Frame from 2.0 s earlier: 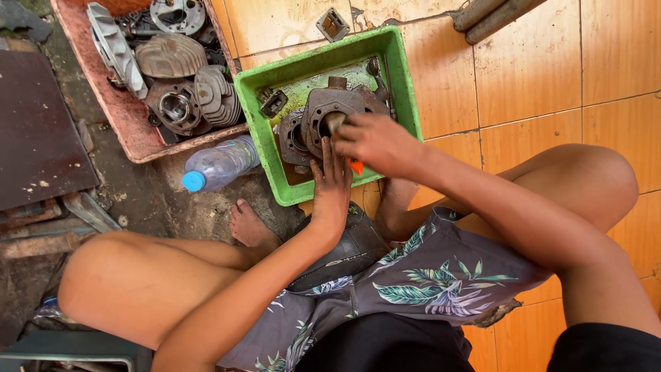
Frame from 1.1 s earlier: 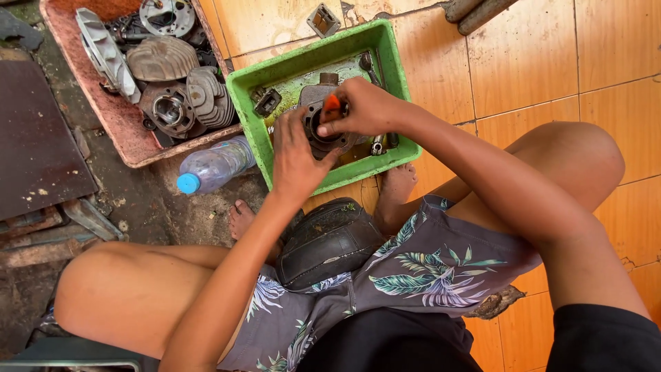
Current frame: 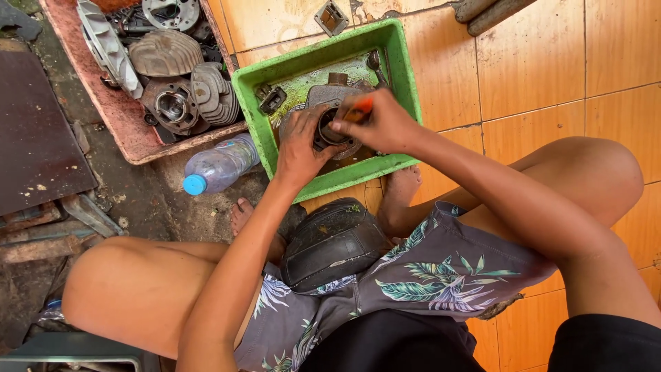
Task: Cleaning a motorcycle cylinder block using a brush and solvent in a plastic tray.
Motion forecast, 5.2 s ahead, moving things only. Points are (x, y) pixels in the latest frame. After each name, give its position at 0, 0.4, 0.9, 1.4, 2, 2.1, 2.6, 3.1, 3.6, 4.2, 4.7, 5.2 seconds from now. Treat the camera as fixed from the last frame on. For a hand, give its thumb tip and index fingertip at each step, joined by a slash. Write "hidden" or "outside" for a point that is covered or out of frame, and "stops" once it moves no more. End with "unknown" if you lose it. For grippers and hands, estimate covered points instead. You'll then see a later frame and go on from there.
orange-handled paintbrush: (351, 115) (352, 102) (324, 105) (319, 111) (331, 125) (344, 127) (343, 144) (340, 131) (371, 85) (346, 141) (330, 138) (333, 127)
right hand: (335, 128)/(340, 126) (342, 99)/(350, 91) (311, 119)/(331, 118) (315, 127)/(329, 115) (333, 139)/(337, 133) (345, 137)/(345, 129) (343, 147)/(343, 146) (344, 142)/(341, 138) (367, 91)/(366, 78) (337, 160)/(341, 153) (331, 151)/(334, 144) (327, 128)/(327, 121)

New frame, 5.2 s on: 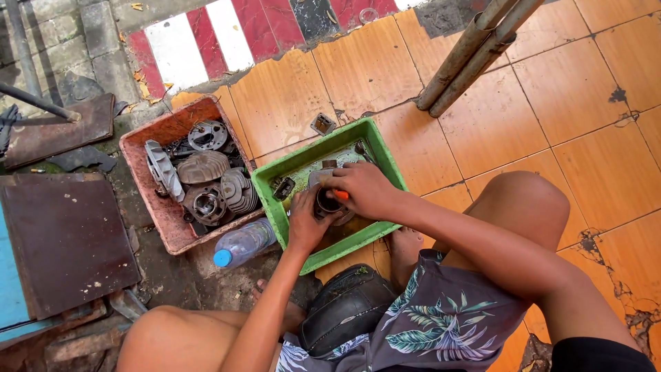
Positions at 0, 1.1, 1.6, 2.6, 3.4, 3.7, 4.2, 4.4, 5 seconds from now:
orange-handled paintbrush: (336, 194) (359, 157) (363, 164) (371, 203) (361, 220) (363, 224) (371, 200) (371, 178) (357, 149)
left hand: (341, 215)/(323, 185) (343, 215)/(333, 185) (345, 224)/(339, 201) (338, 223)/(335, 200) (334, 228)/(336, 201) (334, 231)/(337, 202) (335, 228)/(341, 202) (336, 228)/(340, 202) (341, 234)/(343, 203)
right hand: (331, 195)/(331, 190) (355, 163)/(352, 156) (358, 172)/(358, 170) (367, 212)/(364, 204) (370, 221)/(364, 223) (368, 226)/(362, 229) (373, 209)/(364, 199) (371, 187)/(367, 178) (352, 155)/(351, 153)

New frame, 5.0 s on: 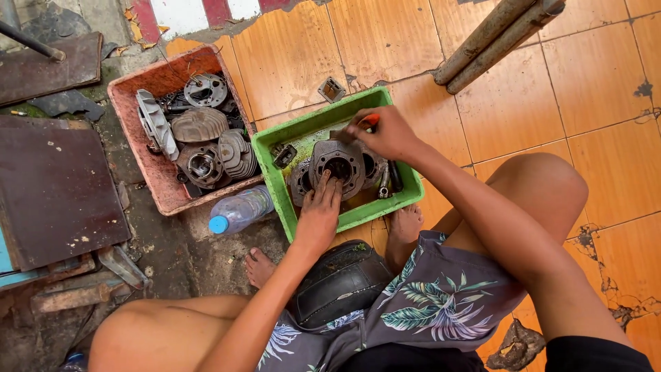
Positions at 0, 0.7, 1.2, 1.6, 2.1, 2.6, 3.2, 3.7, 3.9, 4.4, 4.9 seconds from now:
orange-handled paintbrush: (358, 126) (338, 116) (309, 151) (289, 166) (294, 161) (292, 158) (295, 163) (295, 160) (294, 165) (294, 167) (297, 158)
left hand: (333, 213)/(339, 182) (333, 213)/(340, 182) (341, 212)/(343, 183) stops
right hand: (353, 131)/(352, 129) (328, 123)/(325, 121) (305, 159)/(306, 157) (295, 183)/(301, 171) (299, 168)/(297, 162) (297, 160)/(298, 151) (299, 170)/(297, 161) (300, 152)/(298, 147) (303, 178)/(305, 173) (298, 181)/(300, 168) (303, 145)/(296, 142)

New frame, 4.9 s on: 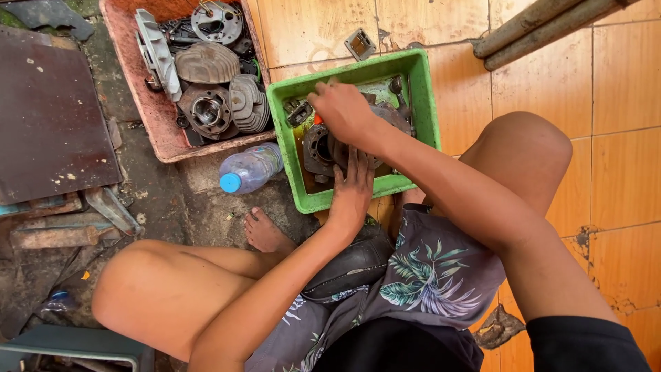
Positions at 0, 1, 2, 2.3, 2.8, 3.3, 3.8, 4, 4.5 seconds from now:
orange-handled paintbrush: (318, 120) (397, 174) (369, 202) (368, 200) (392, 177) (391, 185) (380, 190) (382, 201) (382, 185)
left hand: (359, 183)/(371, 155) (349, 173)/(367, 151) (348, 166)/(368, 159) (344, 167)/(365, 157) stops
right hand: (327, 106)/(319, 101) (396, 180)/(393, 177) (379, 218)/(370, 211) (384, 216)/(369, 212) (403, 185)/(390, 177) (390, 190)/(383, 187) (390, 202)/(378, 198) (392, 213)/(384, 209) (386, 195)/(382, 194)

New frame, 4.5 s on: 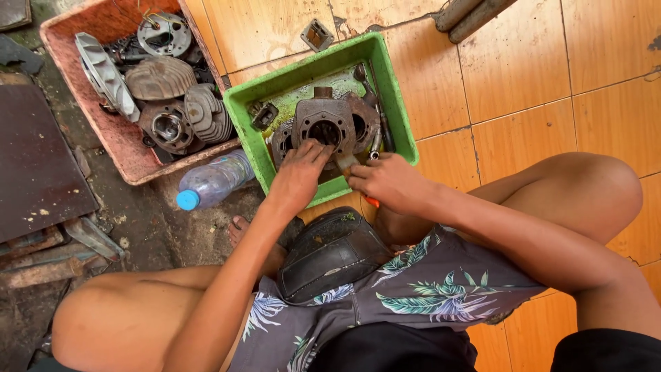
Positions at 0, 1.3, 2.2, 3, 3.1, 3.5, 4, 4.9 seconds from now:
orange-handled paintbrush: (354, 174) (366, 164) (362, 178) (330, 195) (331, 192) (327, 178) (327, 155) (291, 141)
left hand: (314, 164)/(331, 147) (313, 162)/(331, 144) (313, 161)/(330, 141) (313, 127)/(321, 117) (313, 130)/(321, 120) (314, 133)/(321, 116) (314, 133)/(320, 118) (361, 175)/(361, 150)
right hand: (359, 184)/(356, 183) (364, 170)/(365, 163) (364, 179)/(362, 179) (334, 200)/(332, 197) (333, 188)/(328, 190) (324, 181)/(328, 179) (322, 162)/(321, 160) (300, 153)/(305, 150)

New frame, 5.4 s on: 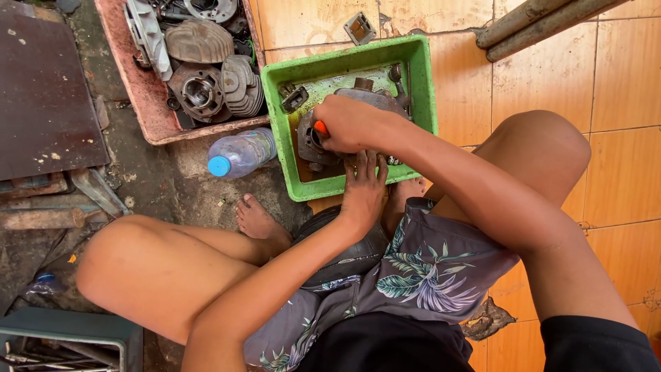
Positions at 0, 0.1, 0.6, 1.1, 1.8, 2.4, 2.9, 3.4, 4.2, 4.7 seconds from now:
orange-handled paintbrush: (320, 129) (316, 123) (321, 122) (326, 132) (320, 107) (334, 87) (364, 73) (382, 77) (402, 96) (406, 98)
left hand: (379, 184)/(380, 157) (377, 185)/(378, 160) (375, 200)/(375, 169) (376, 196)/(376, 172) (363, 197)/(374, 169) (366, 189)/(367, 168) (365, 189)/(367, 167) (363, 188)/(364, 168) (362, 197)/(363, 168) (361, 196)/(363, 167)
right hand: (326, 141)/(330, 136) (320, 120)/(327, 113) (326, 135)/(328, 121) (331, 134)/(331, 128) (324, 121)/(329, 108) (340, 94)/(342, 88) (369, 80)/(362, 75) (379, 94)/(380, 91) (394, 115)/(392, 114) (397, 100)/(396, 97)

